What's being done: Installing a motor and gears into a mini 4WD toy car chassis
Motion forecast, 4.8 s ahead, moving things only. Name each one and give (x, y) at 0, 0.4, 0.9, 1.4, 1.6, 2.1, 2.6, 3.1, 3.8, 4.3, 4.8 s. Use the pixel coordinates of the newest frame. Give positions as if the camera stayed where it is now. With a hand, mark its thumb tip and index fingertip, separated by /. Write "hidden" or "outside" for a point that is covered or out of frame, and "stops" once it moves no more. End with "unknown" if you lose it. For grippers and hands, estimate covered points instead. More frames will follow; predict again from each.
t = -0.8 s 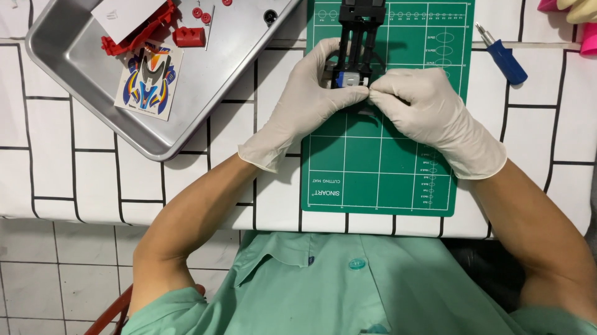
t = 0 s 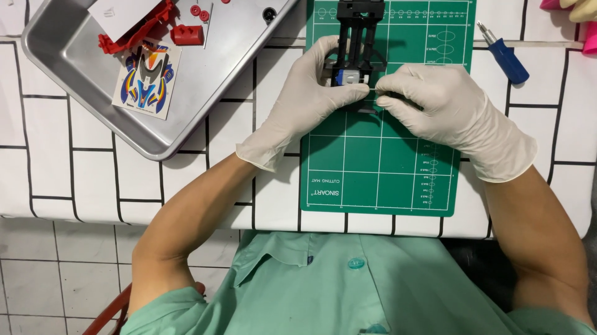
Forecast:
black wheel on metal axle: (389, 93) (388, 93) (389, 93) (390, 94) (390, 94) (392, 95) (392, 90) (389, 81) (388, 79) (387, 81) (384, 84)
right hand: (380, 98)/(379, 89) (378, 98)/(377, 91) (375, 99)/(373, 94) (372, 102)/(372, 91) (373, 104)/(373, 90) (379, 110)/(377, 89) (378, 102)/(381, 77) (391, 87)/(392, 66) (384, 92)/(383, 65) (383, 92)/(384, 67) (380, 96)/(380, 68)

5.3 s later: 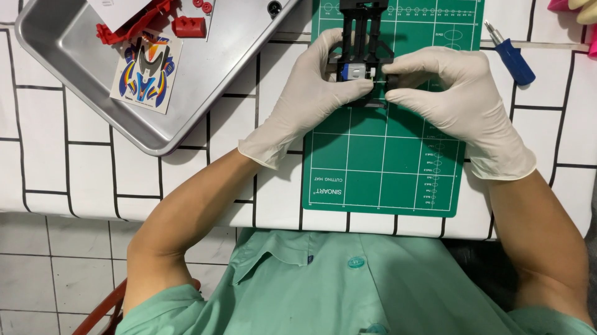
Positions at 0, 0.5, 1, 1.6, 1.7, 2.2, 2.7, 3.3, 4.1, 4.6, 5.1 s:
left hand: (369, 83)/(362, 40) (370, 83)/(360, 38) (370, 83)/(361, 39) (371, 74)/(363, 36) (364, 64)/(364, 35) (354, 54)/(361, 38) (370, 80)/(366, 37) (369, 84)/(364, 43) (369, 86)/(363, 46) (370, 82)/(363, 43) (353, 48)/(358, 35)
right hand: (387, 94)/(388, 66) (384, 89)/(389, 60) (387, 91)/(392, 63) (385, 90)/(391, 65) (386, 90)/(392, 64) (387, 88)/(394, 63) (385, 92)/(392, 65) (382, 97)/(388, 68) (378, 95)/(383, 71) (380, 88)/(383, 71) (389, 74)/(385, 57)

